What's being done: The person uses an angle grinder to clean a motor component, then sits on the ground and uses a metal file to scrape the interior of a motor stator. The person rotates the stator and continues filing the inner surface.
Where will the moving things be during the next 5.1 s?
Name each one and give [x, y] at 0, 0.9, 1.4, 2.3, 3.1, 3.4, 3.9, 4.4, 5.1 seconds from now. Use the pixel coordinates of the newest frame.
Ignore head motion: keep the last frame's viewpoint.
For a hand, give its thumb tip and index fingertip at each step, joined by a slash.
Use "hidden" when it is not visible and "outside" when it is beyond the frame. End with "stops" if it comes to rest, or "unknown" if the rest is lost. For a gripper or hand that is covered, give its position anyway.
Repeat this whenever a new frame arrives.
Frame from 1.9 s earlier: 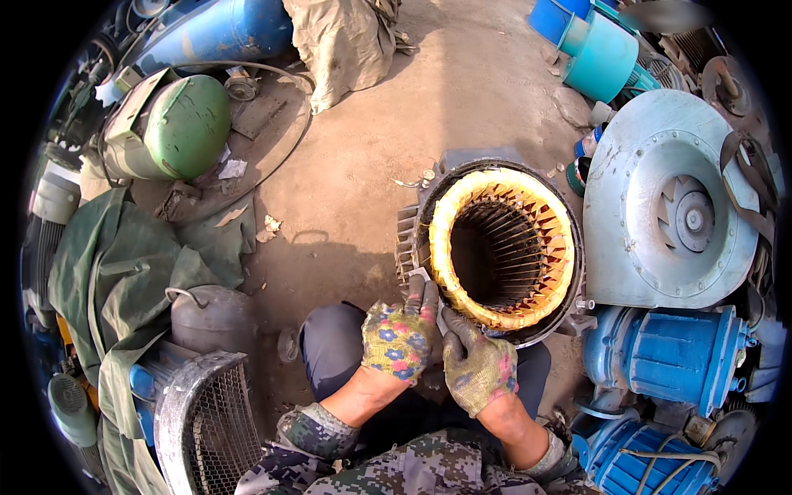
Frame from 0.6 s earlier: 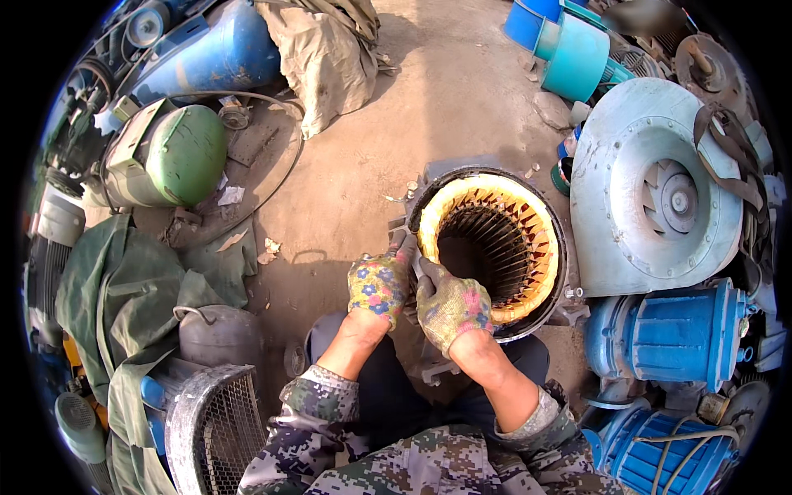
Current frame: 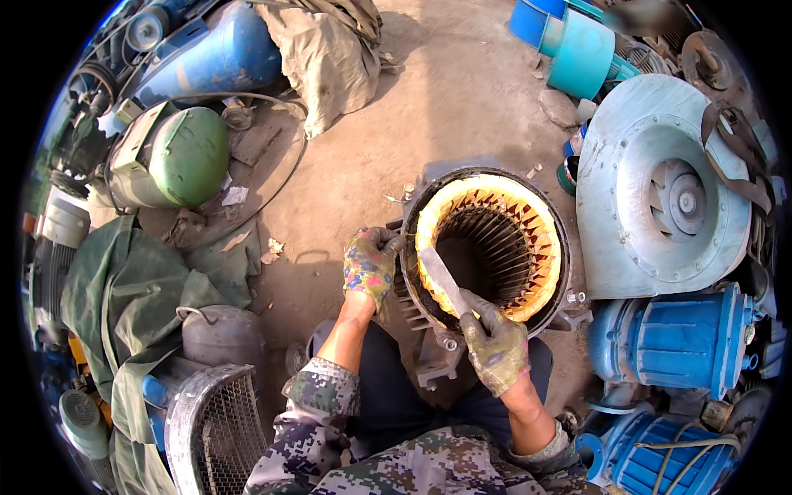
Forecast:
flat metal file blade: [449, 288] [411, 268] [443, 306] [415, 277] [409, 256] [413, 257] [407, 256] [413, 241] [387, 257]
left hand: [398, 240]/[393, 238] [365, 268]/[368, 249] [402, 254]/[399, 258] [404, 288]/[416, 263] [402, 264]/[416, 241] [406, 263]/[417, 243] [405, 263]/[418, 245] [409, 238]/[421, 220] [373, 217]/[375, 197]
right hand: [464, 321]/[463, 297] [425, 301]/[426, 275] [451, 342]/[456, 312] [416, 307]/[421, 278] [413, 287]/[416, 258] [407, 287]/[408, 260] [405, 290]/[405, 262] [407, 261]/[405, 237] [390, 299]/[385, 261]

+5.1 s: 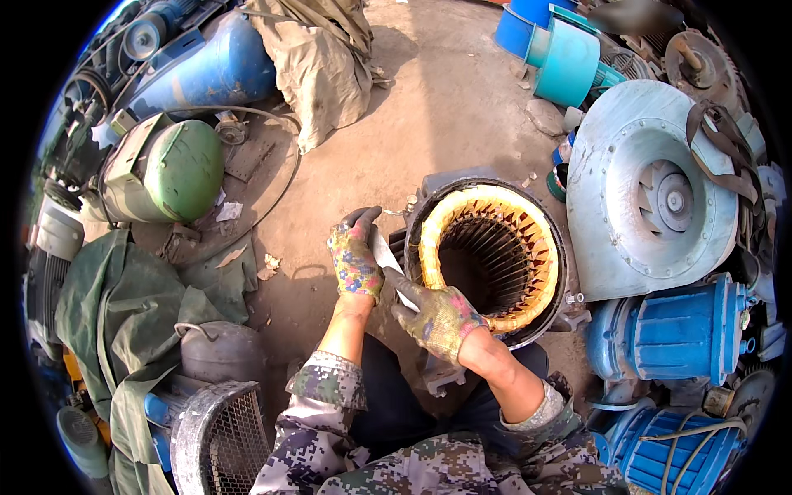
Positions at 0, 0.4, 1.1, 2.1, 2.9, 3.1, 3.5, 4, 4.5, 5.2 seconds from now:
flat metal file blade: [394, 270] [430, 302] [418, 285] [415, 275] [417, 248] [422, 237] [418, 240] [424, 248] [435, 241] [465, 186]
left hand: [376, 231]/[378, 211] [399, 211]/[396, 209] [396, 303]/[409, 275] [404, 294]/[414, 248] [412, 252]/[416, 224] [410, 244]/[413, 217] [398, 249]/[405, 215] [405, 255]/[416, 223] [407, 247]/[411, 220] [412, 237]/[407, 225]
right hand: [399, 310]/[391, 273] [436, 356]/[434, 307] [424, 318]/[418, 291] [410, 301]/[408, 278] [417, 272]/[407, 252] [416, 265]/[404, 247] [410, 260]/[403, 246] [414, 271]/[406, 255] [443, 261]/[434, 245] [480, 188]/[472, 179]

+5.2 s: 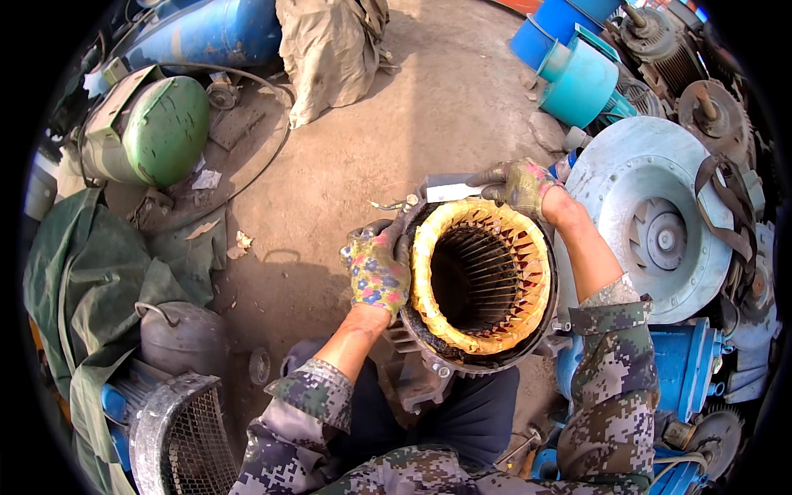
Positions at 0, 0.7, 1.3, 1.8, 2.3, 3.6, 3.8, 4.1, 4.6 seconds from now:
flat metal file blade: [468, 191] [450, 189] [454, 200] [438, 222] [456, 201] [484, 179] [470, 179] [471, 179] [459, 173]
left hand: [403, 237]/[399, 224] [404, 239]/[401, 220] [403, 240]/[400, 221] [408, 239]/[400, 223] [412, 238]/[396, 214] [393, 226]/[392, 223] [362, 227]/[369, 223] [351, 241]/[362, 234] [337, 284]/[353, 268]
right hand: [485, 196]/[476, 185] [467, 191]/[458, 182] [469, 203]/[464, 194] [454, 225]/[450, 214] [470, 199]/[473, 190] [488, 184]/[484, 176] [480, 183]/[474, 174] [483, 183]/[481, 174] [462, 182]/[444, 163]

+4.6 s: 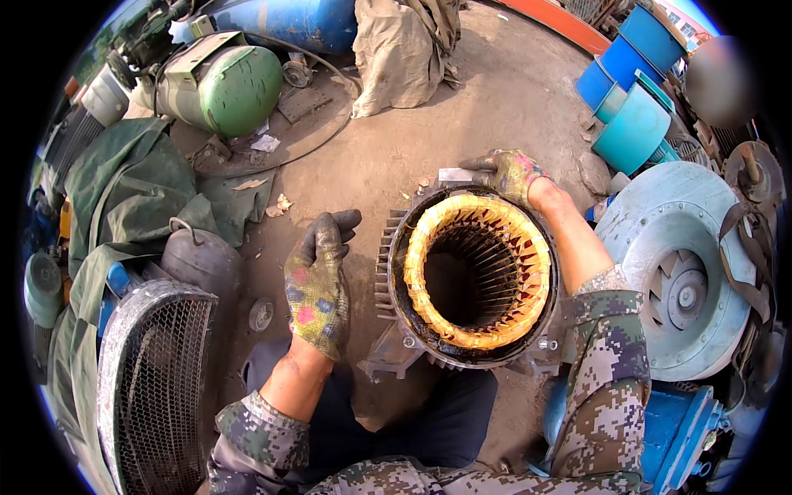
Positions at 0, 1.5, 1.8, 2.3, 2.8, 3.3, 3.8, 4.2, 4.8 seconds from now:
flat metal file blade: [471, 174] [465, 187] [462, 186] [469, 188] [451, 183] [427, 182] [488, 170] [494, 185] [469, 145]
left hand: [320, 220]/[343, 220] [327, 220]/[367, 232] [318, 217]/[358, 229] [319, 216]/[362, 228] [321, 208]/[367, 218] [295, 214]/[340, 222] [300, 207]/[342, 213] [306, 209]/[346, 216] [333, 195]/[356, 193]
right hand: [472, 182]/[460, 164] [466, 191]/[462, 180] [466, 188]/[461, 178] [467, 191]/[465, 182] [457, 189]/[454, 179] [438, 185]/[432, 175] [493, 178]/[486, 166] [491, 190]/[488, 179] [470, 156]/[466, 139]

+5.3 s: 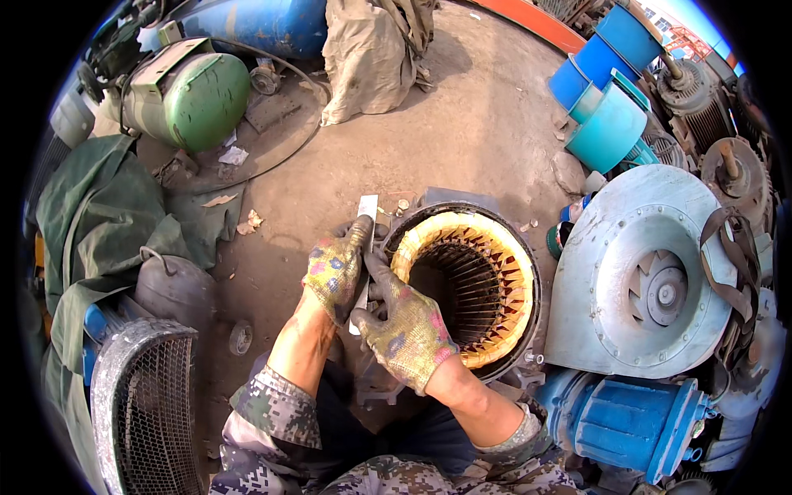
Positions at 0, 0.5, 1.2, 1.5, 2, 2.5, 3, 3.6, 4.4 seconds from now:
flat metal file blade: [364, 254] [365, 269] [378, 267] [375, 268] [383, 257] [382, 258] [379, 261] [385, 259] [360, 327]
left hand: [363, 222]/[376, 236] [377, 228]/[365, 237] [382, 227]/[366, 241] [385, 227]/[371, 244] [385, 225]/[374, 241] [385, 221]/[376, 242] [382, 220]/[376, 239] [382, 215]/[374, 224] [354, 181]/[362, 187]
right hand: [357, 308]/[368, 258] [371, 300]/[360, 283] [370, 294]/[358, 297] [368, 297]/[357, 299] [377, 292]/[363, 291] [375, 287]/[362, 292] [370, 288]/[360, 292] [380, 292]/[363, 292] [379, 389]/[355, 362]

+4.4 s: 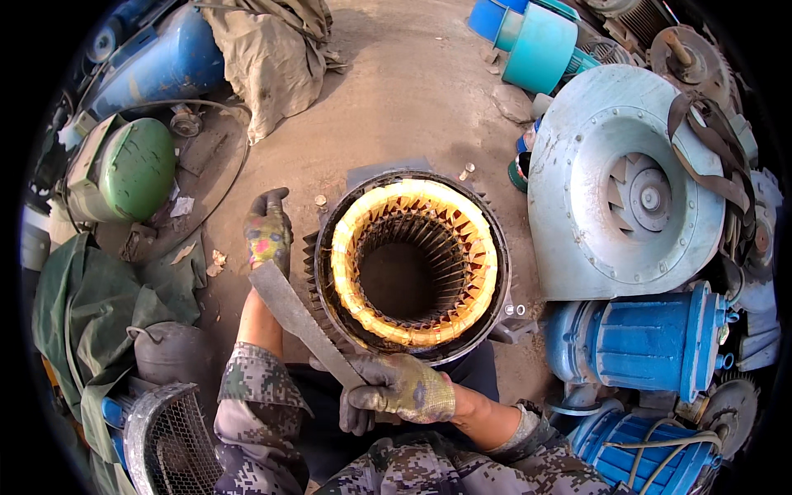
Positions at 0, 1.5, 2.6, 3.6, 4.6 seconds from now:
flat metal file blade: [316, 337] [420, 167] [401, 170] [438, 165] [399, 145]
left hand: [277, 193]/[289, 195] [298, 294]/[318, 286] [279, 297]/[299, 290] [293, 295]/[317, 288] [295, 288]/[321, 285]
right hand: [349, 392]/[325, 370] [435, 171]/[427, 160] [411, 175]/[400, 164] [438, 171]/[432, 159] [409, 149]/[398, 131]

